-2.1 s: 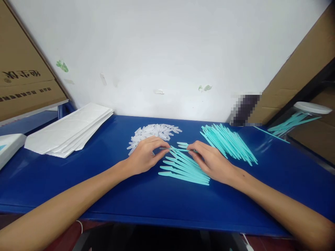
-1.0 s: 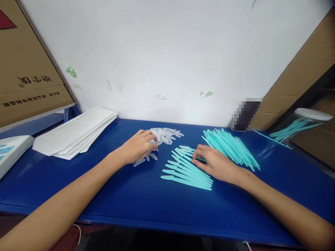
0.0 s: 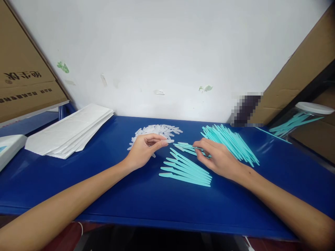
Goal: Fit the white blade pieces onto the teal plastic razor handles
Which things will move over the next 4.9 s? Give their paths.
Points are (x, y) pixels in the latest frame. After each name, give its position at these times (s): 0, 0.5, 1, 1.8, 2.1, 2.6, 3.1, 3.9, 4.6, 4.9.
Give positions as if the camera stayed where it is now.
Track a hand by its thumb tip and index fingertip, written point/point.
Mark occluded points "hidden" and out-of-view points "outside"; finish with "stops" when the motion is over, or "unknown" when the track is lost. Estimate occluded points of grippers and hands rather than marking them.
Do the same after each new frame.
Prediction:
teal razor handle: hidden hidden hidden hidden (188, 165) (188, 165) (188, 165) (188, 165) (193, 157) (191, 153)
teal razor handle: hidden (188, 161) (188, 161) (192, 158) (191, 147) (191, 150) (186, 150) (189, 154) hidden hidden
white blade piece: (169, 141) (172, 145) (177, 145) hidden hidden hidden hidden hidden hidden hidden
white blade piece: hidden hidden hidden (155, 152) (162, 153) (164, 146) (168, 147) hidden hidden hidden
left hand: (169, 142)/(167, 141) (170, 146)/(169, 146) (164, 144)/(165, 146) (153, 154)/(156, 154) (161, 154)/(160, 155) (162, 145)/(167, 143) (164, 148)/(167, 147) (150, 147)/(153, 149) (161, 148)/(161, 149) (164, 149)/(167, 149)
right hand: (198, 151)/(193, 150) (196, 152)/(189, 150) (195, 150)/(192, 150) (194, 162)/(196, 163) (193, 152)/(194, 152) (195, 154)/(191, 154) (195, 154)/(190, 152) (192, 158)/(193, 162) (196, 163)/(201, 166) (197, 158)/(193, 160)

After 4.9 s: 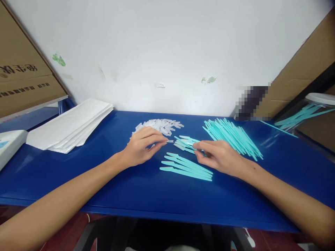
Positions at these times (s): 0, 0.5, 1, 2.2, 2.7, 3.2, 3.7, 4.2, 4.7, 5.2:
teal razor handle: (188, 166) (188, 166) (188, 166) (188, 166) (188, 166) (188, 166) (189, 164) (189, 144) (190, 143) (185, 150)
teal razor handle: (189, 162) (189, 162) (189, 162) (192, 141) (190, 150) (190, 155) (190, 155) (190, 155) (190, 155) hidden
teal razor handle: (193, 147) (188, 153) (191, 151) hidden hidden hidden hidden hidden hidden hidden
white blade piece: (170, 142) (176, 151) (178, 145) hidden hidden hidden hidden hidden hidden hidden
white blade piece: hidden hidden hidden (171, 138) (173, 149) (174, 151) (174, 151) (174, 151) (174, 151) hidden
white blade piece: hidden hidden hidden hidden hidden hidden (161, 149) (166, 145) (168, 141) (167, 148)
left hand: (165, 143)/(168, 143) (172, 152)/(178, 152) (158, 148)/(147, 149) (165, 138)/(166, 137) (170, 152)/(173, 148) (141, 144)/(147, 147) (158, 151)/(165, 150) (163, 146)/(163, 147) (166, 145)/(167, 142) (172, 152)/(175, 148)
right hand: (198, 152)/(194, 154) (194, 155)/(193, 159) (192, 152)/(195, 155) (198, 145)/(197, 147) (194, 151)/(194, 153) (193, 159)/(196, 155) (195, 165)/(195, 165) (197, 147)/(193, 147) (196, 147)/(188, 143) (191, 153)/(183, 148)

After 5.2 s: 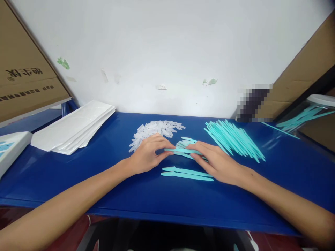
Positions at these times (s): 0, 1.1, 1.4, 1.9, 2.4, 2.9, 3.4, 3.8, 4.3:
teal razor handle: (187, 176) (187, 176) (187, 176) (187, 176) (187, 176) (191, 182) (191, 151) (190, 151) (194, 161)
teal razor handle: (188, 172) (196, 155) (193, 147) (190, 151) (191, 154) hidden hidden hidden hidden
teal razor handle: (187, 151) (190, 158) (190, 158) (190, 158) (190, 158) hidden hidden hidden hidden
white blade piece: (169, 150) (176, 153) hidden hidden hidden hidden hidden hidden hidden
white blade piece: hidden (163, 151) (171, 149) (174, 149) (174, 150) hidden hidden hidden hidden
white blade piece: hidden hidden hidden hidden hidden (163, 144) (165, 146) (169, 148) (178, 157)
left hand: (174, 153)/(177, 150) (161, 152)/(165, 147) (167, 151)/(167, 151) (171, 151)/(172, 151) (158, 140)/(160, 140) (166, 144)/(158, 147) (161, 147)/(159, 148) (168, 150)/(166, 150) (177, 162)/(180, 156)
right hand: (193, 155)/(185, 149) (197, 159)/(202, 163) (198, 150)/(188, 144) (194, 154)/(185, 151) (195, 155)/(190, 151) (199, 183)/(200, 183) (198, 156)/(193, 158) (197, 153)/(193, 154) (194, 163)/(197, 165)

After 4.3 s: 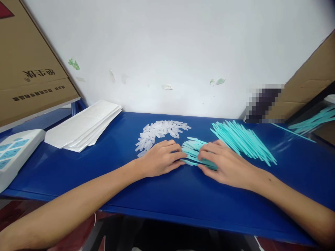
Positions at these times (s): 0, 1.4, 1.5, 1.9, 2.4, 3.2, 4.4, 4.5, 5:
white padded bag: (84, 123) (84, 93) (84, 91) (86, 78) (137, 121) (150, 131) outside (330, 158) (311, 150)
bunch of capped teal razors: (199, 153) (201, 145) (210, 137) (226, 125) (186, 153) (214, 146) hidden hidden hidden
right hand: (201, 164)/(205, 166) (201, 155)/(201, 151) (202, 147)/(203, 144) (207, 129)/(205, 132) (192, 158)/(194, 159) (201, 148)/(201, 147) outside (320, 160)/(305, 153) (232, 136)/(246, 138)

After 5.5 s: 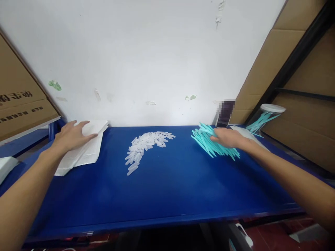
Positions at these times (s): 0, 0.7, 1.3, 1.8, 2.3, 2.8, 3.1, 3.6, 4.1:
bunch of teal razor handles: (210, 134) (170, 163) (174, 166) (171, 170) (170, 173) (174, 174) stops
right hand: (210, 137)/(216, 139) (172, 172)/(175, 159) (176, 167)/(175, 163) (176, 170)/(180, 173) (174, 180)/(180, 181) (176, 166)/(176, 167) stops

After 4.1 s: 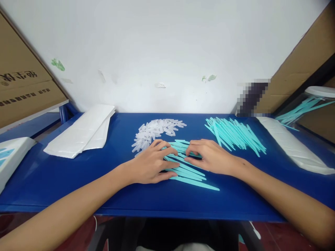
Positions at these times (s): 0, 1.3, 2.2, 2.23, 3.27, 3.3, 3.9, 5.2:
bunch of teal razor handles: (184, 165) (184, 165) (186, 170) (186, 170) (187, 170) (187, 170) (189, 170) (181, 158)
few teal razor handles: hidden (186, 145) (192, 147) (192, 147) (207, 145) (210, 144) hidden hidden
left hand: (177, 175)/(179, 168) (175, 170)/(181, 155) (175, 171)/(181, 156) (175, 171)/(181, 156) (180, 166)/(182, 148) (179, 165)/(181, 147) (182, 183)/(182, 172) (174, 172)/(180, 156)
right hand: (185, 158)/(189, 159) (186, 157)/(189, 157) (189, 152)/(189, 149) (189, 151)/(189, 149) (204, 144)/(211, 148) (206, 142)/(213, 146) (186, 157)/(191, 154) (185, 152)/(176, 143)

